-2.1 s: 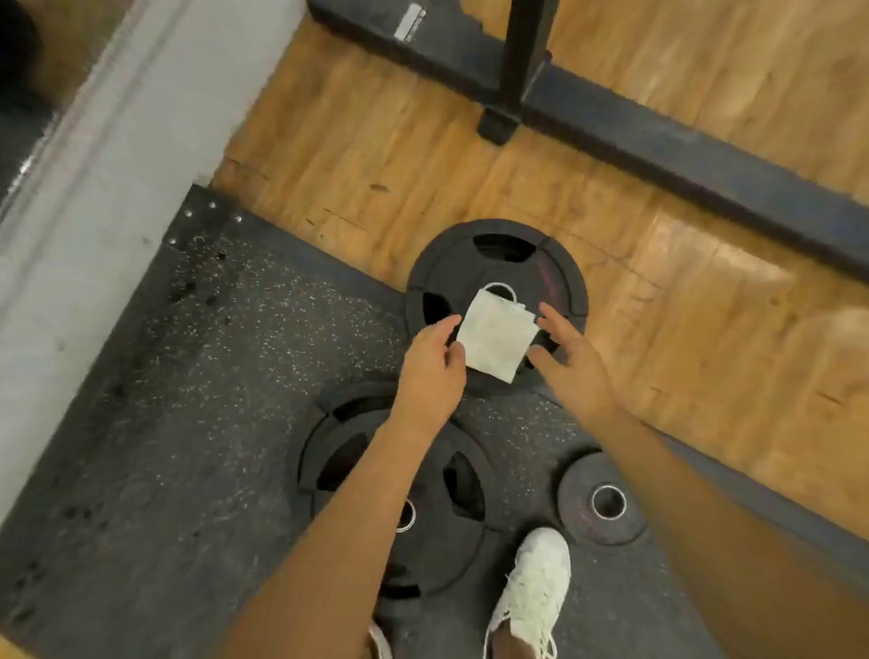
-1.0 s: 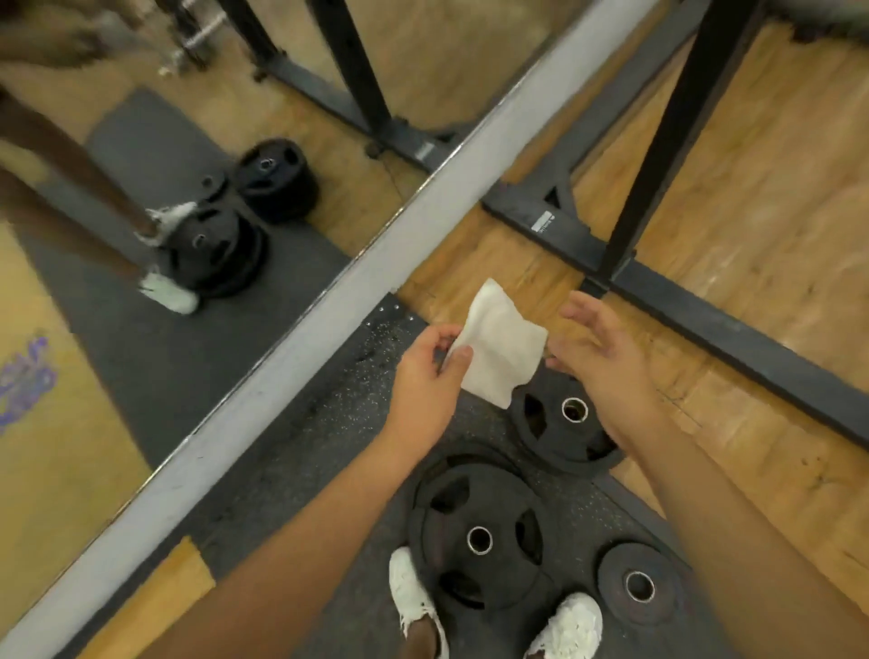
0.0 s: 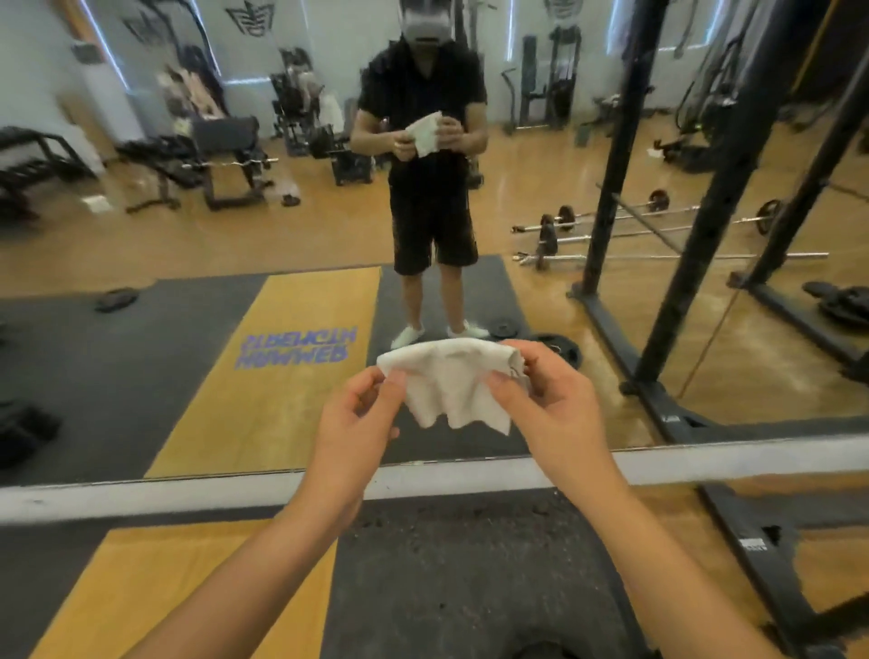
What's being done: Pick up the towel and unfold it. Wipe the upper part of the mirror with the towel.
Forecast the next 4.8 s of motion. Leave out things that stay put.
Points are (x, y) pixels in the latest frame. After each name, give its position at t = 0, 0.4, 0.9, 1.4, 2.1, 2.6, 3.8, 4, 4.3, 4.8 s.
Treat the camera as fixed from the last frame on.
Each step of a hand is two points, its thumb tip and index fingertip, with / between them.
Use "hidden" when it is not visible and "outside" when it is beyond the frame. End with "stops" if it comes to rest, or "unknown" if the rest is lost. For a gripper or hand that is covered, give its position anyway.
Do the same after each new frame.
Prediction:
white towel: (454, 382) (227, 425) (88, 436) (123, 451) (109, 298) outside outside outside outside outside
left hand: (396, 373)/(411, 373) (197, 376)/(228, 412) (88, 395)/(132, 391) (117, 394)/(97, 385) (97, 296)/(100, 292) outside outside outside outside outside
right hand: (487, 374)/(482, 354) (319, 413)/(279, 376) (187, 434)/(195, 431) (229, 395)/(177, 400) (146, 283)/(134, 253) outside outside outside outside outside

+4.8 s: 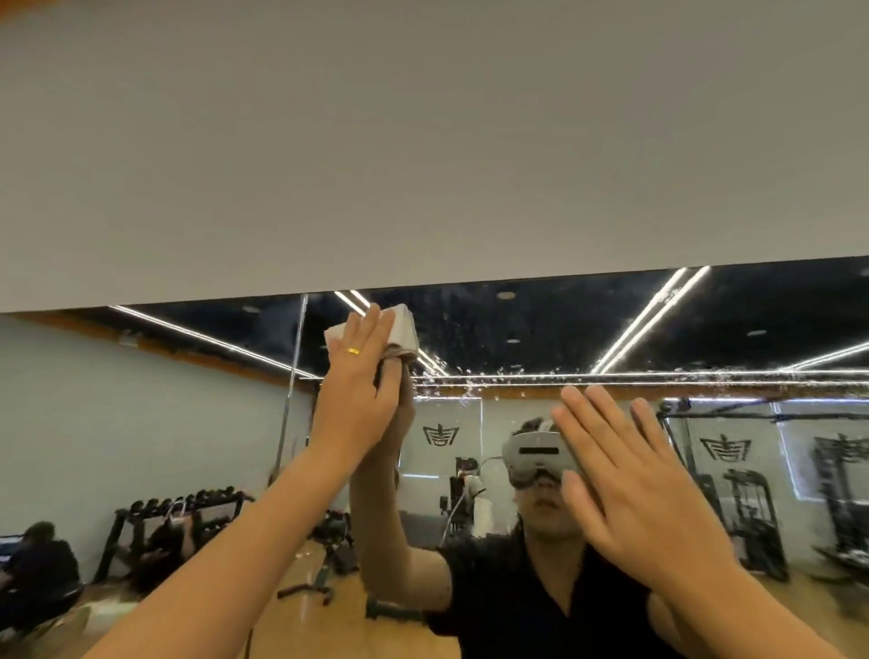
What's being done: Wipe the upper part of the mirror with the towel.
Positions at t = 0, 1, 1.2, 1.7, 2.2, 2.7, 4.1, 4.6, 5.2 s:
white towel: (377, 333) (356, 309) (353, 314) (333, 301) (335, 299) (356, 310) (389, 356) (404, 373) (424, 379)
left hand: (395, 354)/(388, 305) (359, 318)/(372, 287) (356, 323)/(370, 289) (337, 306)/(348, 278) (335, 300)/(350, 275) (361, 320)/(377, 291) (402, 368)/(412, 329) (418, 391)/(428, 347) (434, 398)/(447, 355)

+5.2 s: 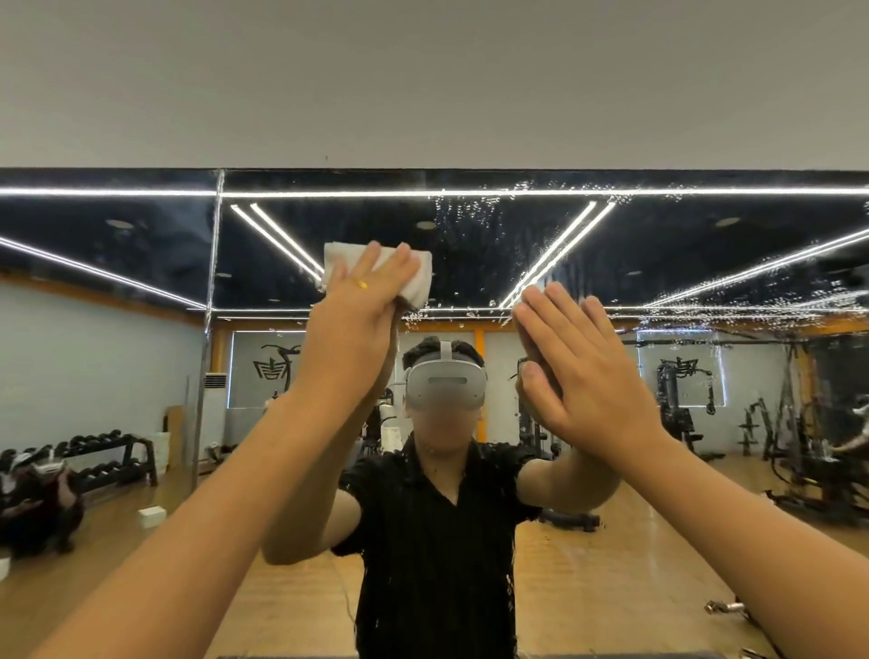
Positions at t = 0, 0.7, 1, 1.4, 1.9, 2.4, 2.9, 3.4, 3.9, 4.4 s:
white towel: (379, 272) (412, 260) (439, 185) (438, 228) (451, 233) (481, 202) (504, 266) (522, 245) (538, 251) (556, 203)
left hand: (390, 292)/(405, 245) (420, 276)/(437, 228) (451, 197)/(482, 162) (445, 243)/(471, 201) (462, 259)/(477, 214) (496, 209)/(511, 173) (516, 278)/(529, 239) (538, 261)/(545, 220) (550, 270)/(566, 230) (574, 224)/(591, 189)
right hand: (529, 360)/(524, 300) (531, 360)/(525, 300) (532, 359)/(525, 301) (530, 361)/(525, 300) (537, 363)/(526, 305) (633, 397)/(617, 336) (636, 396)/(621, 334) (691, 425)/(684, 357) (687, 464)/(688, 393) (687, 465)/(686, 394)

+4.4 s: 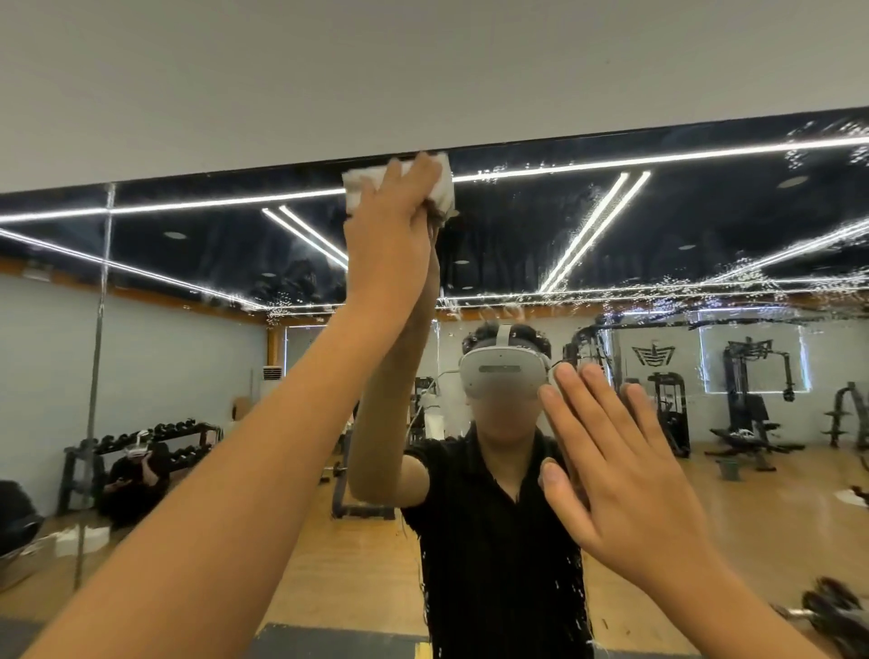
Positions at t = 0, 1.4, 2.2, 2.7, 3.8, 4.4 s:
white towel: (401, 186) (336, 253) (473, 166) (471, 188) (460, 215) (496, 196)
left hand: (421, 207)/(441, 168) (347, 259)/(362, 227) (481, 190)/(507, 142) (475, 209)/(497, 166) (464, 233)/(480, 182) (504, 204)/(527, 168)

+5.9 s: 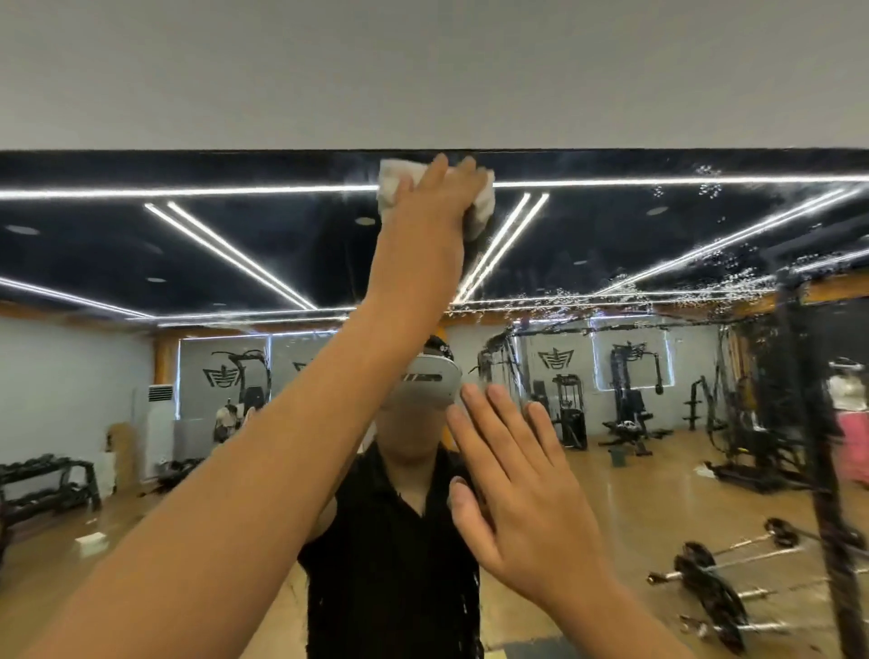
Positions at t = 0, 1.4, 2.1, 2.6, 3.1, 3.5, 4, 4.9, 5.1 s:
white towel: (437, 193) (459, 173) (481, 188) (234, 171) (486, 234) (328, 240) (405, 272) (517, 231) (516, 197)
left hand: (442, 223)/(471, 176) (470, 184)/(485, 150) (491, 201)/(513, 163) (253, 186)/(260, 163) (497, 254)/(498, 218) (337, 258)/(335, 215) (417, 293)/(417, 247) (533, 253)/(544, 208) (532, 203)/(543, 165)
right hand: (458, 478)/(460, 404) (643, 481)/(625, 402) stops

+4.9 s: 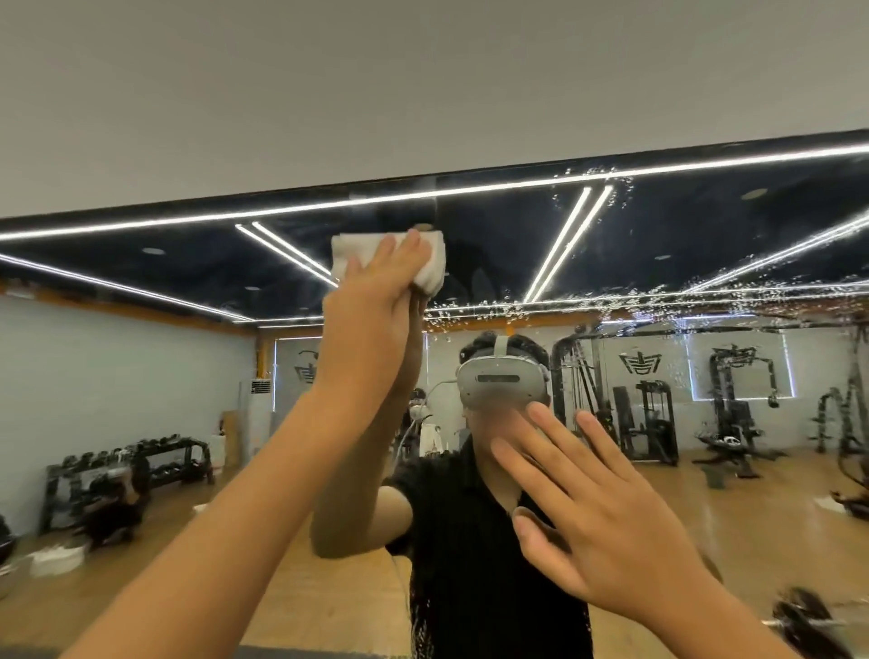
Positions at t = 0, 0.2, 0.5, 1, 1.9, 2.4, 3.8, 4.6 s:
white towel: (390, 260) (393, 226) (403, 240) (416, 221) (446, 292) (473, 273) (509, 231) (540, 182)
left hand: (406, 279)/(420, 234) (407, 231)/(423, 192) (425, 262)/(434, 220) (442, 251)/(451, 205) (468, 327)/(475, 278) (505, 298)/(506, 256) (533, 249)/(543, 210) (547, 187)/(559, 162)
right hand: (519, 510)/(503, 432) (519, 508)/(504, 432) (519, 507)/(505, 432) (520, 507)/(504, 432) (519, 510)/(504, 434) (520, 510)/(503, 436) (714, 517)/(701, 432) (711, 523)/(702, 436)

